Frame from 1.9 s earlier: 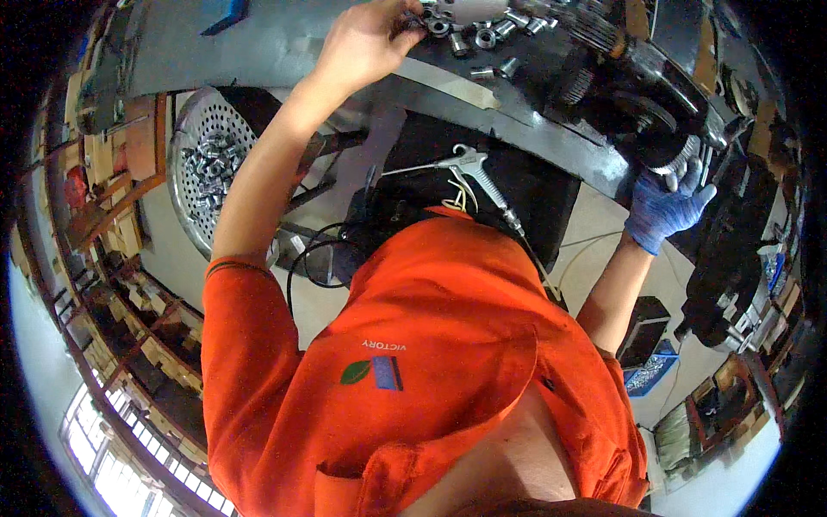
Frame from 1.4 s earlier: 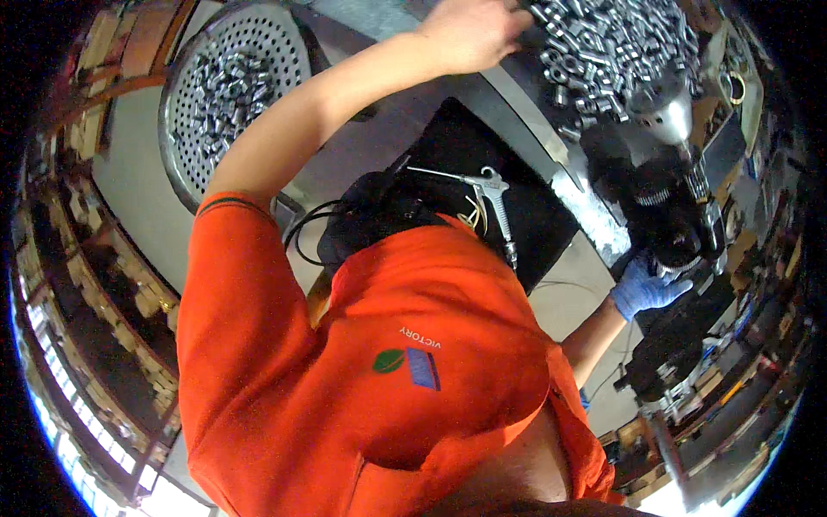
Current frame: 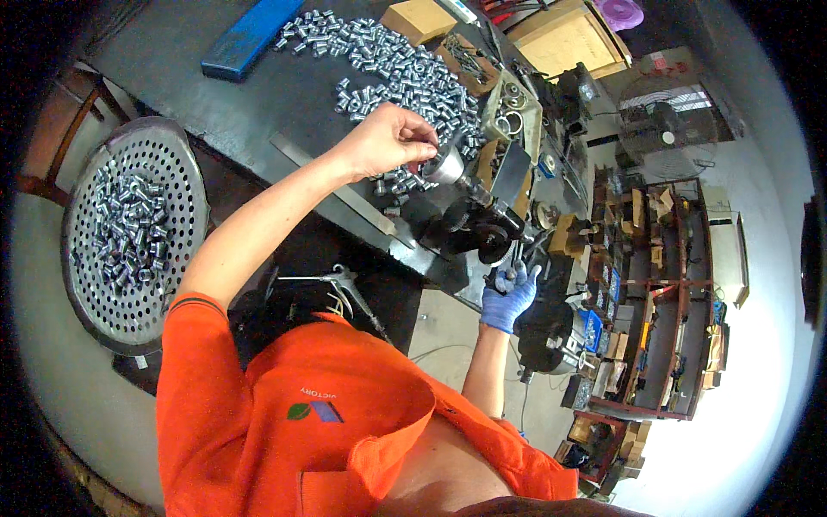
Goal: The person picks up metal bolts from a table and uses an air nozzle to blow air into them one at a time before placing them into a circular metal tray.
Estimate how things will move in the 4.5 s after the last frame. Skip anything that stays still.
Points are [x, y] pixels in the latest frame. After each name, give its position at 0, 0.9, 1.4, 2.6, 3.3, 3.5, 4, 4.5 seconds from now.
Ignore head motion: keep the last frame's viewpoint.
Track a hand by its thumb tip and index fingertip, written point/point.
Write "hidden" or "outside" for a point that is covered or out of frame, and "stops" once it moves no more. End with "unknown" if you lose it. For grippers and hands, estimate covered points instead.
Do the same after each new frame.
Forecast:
hand crank of bench tool: [514, 262] [540, 245] [512, 245] [518, 233] [508, 256] stops
silver metal bolt: [430, 150] [426, 150] [425, 155] [428, 153] [424, 153] [279, 172] hidden hidden
left hand: [433, 153]/[435, 150] [427, 150]/[427, 150] [427, 152]/[427, 154] [431, 145]/[409, 167] [421, 143]/[417, 154] [288, 166]/[285, 172] [205, 173]/[208, 160] [343, 143]/[349, 129]
right hand: [541, 268]/[520, 263] [588, 233]/[563, 228] [527, 229]/[515, 224] [528, 216]/[516, 215] [526, 251]/[512, 242] [522, 245]/[512, 230] [523, 250]/[512, 242] [525, 253]/[509, 248]

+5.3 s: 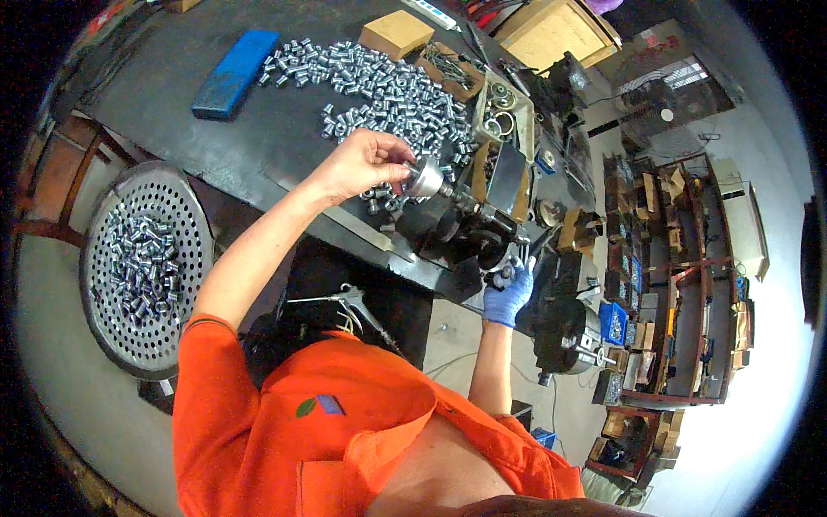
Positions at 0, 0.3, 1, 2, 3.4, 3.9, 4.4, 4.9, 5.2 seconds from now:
hand crank of bench tool: [514, 262] [530, 263] [512, 258] [535, 260] [514, 251] [515, 257] [516, 265] [523, 268] [538, 239]
silver metal bolt: hidden hidden hidden hidden [330, 125] [382, 156] [410, 171] stops
left hand: [407, 172]/[413, 166] [401, 165]/[403, 160] [401, 178]/[409, 165] [398, 167]/[398, 166] [321, 135]/[317, 122] [373, 159]/[377, 154] [404, 168]/[407, 164] stops
right hand: [538, 260]/[517, 258] [580, 252]/[554, 249] [530, 252]/[513, 252] [587, 254]/[562, 245] [530, 244]/[519, 245] [529, 249]/[520, 251] [536, 262]/[519, 263] [557, 266]/[534, 263] [584, 218]/[559, 216]

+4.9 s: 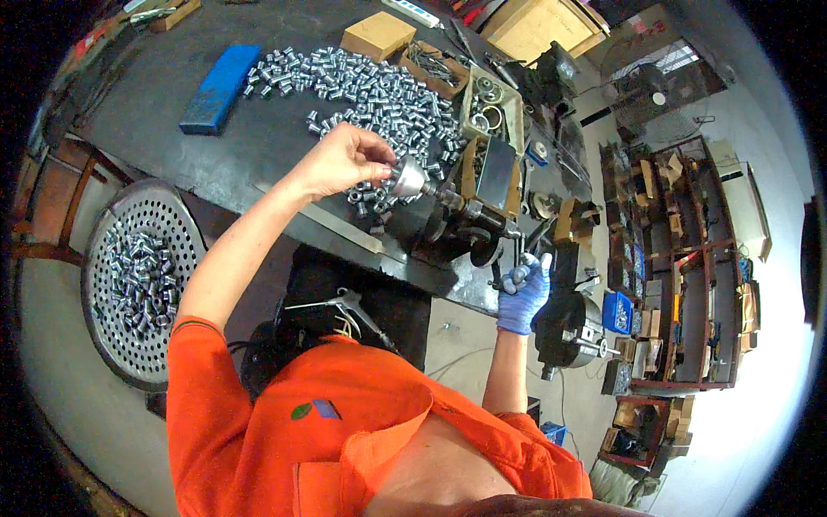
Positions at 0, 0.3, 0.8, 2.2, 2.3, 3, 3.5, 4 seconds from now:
hand crank of bench tool: [517, 262] [531, 232] [511, 257] [520, 219] [523, 217] [507, 242] [508, 257] [508, 255]
silver metal bolt: [393, 171] [388, 170] [392, 173] [387, 168] [343, 171] hidden hidden hidden
silver metal bolt: hidden hidden hidden hidden hidden hidden [327, 161] [394, 172]
left hand: [387, 173]/[392, 165] [383, 172]/[387, 165] [386, 176]/[393, 165] [382, 159]/[373, 182] [341, 169]/[331, 192] [252, 183]/[248, 170] [328, 169]/[327, 160] [386, 174]/[394, 164]
right hand: [552, 259]/[528, 257] [577, 208]/[551, 208] [530, 246]/[510, 248] [530, 200]/[511, 200] [554, 196]/[538, 197] [523, 231]/[514, 236] [526, 250]/[508, 246] [528, 251]/[509, 244]

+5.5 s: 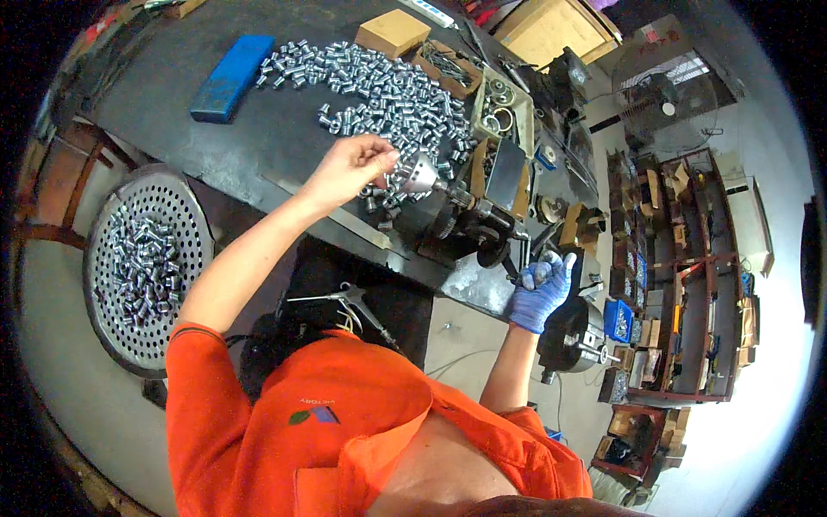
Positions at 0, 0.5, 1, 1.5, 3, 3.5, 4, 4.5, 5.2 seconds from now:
hand crank of bench tool: [527, 265] [512, 244] [532, 262] [534, 219] [513, 253] [525, 250] [501, 233] [496, 249] [510, 270]
silver metal bolt: [397, 167] [403, 164] [393, 163] [157, 223] hidden hidden hidden hidden hidden
silver metal bolt: hidden hidden hidden hidden [402, 167] [374, 162] [371, 154] [371, 157] [379, 160]
left hand: [395, 157]/[396, 160] [406, 152]/[390, 176] [390, 144]/[381, 174] [151, 211]/[161, 230] [397, 166]/[404, 161] [369, 172]/[379, 151] [372, 158]/[377, 145] [377, 153]/[377, 158] [380, 145]/[378, 164]
right hand: [574, 259]/[549, 256] [532, 229]/[518, 231] [576, 259]/[550, 254] [567, 204]/[550, 207] [531, 247]/[514, 252] [559, 232]/[541, 230] [516, 220]/[503, 221] [510, 236]/[495, 239] [530, 253]/[515, 254]

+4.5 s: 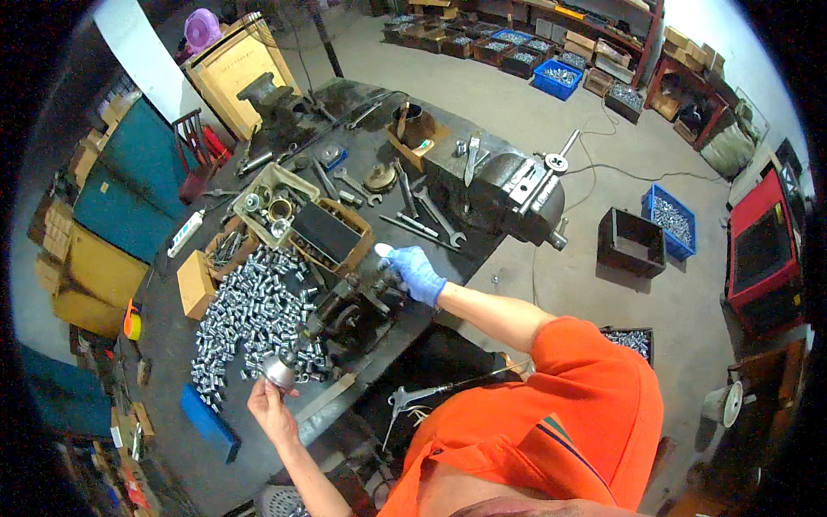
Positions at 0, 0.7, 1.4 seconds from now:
silver metal bolt: [271, 381] [273, 377] outside
left hand: [268, 379]/[275, 373] [261, 377]/[278, 376] outside
right hand: [382, 251]/[382, 267] [392, 252]/[391, 265] [408, 229]/[398, 250]

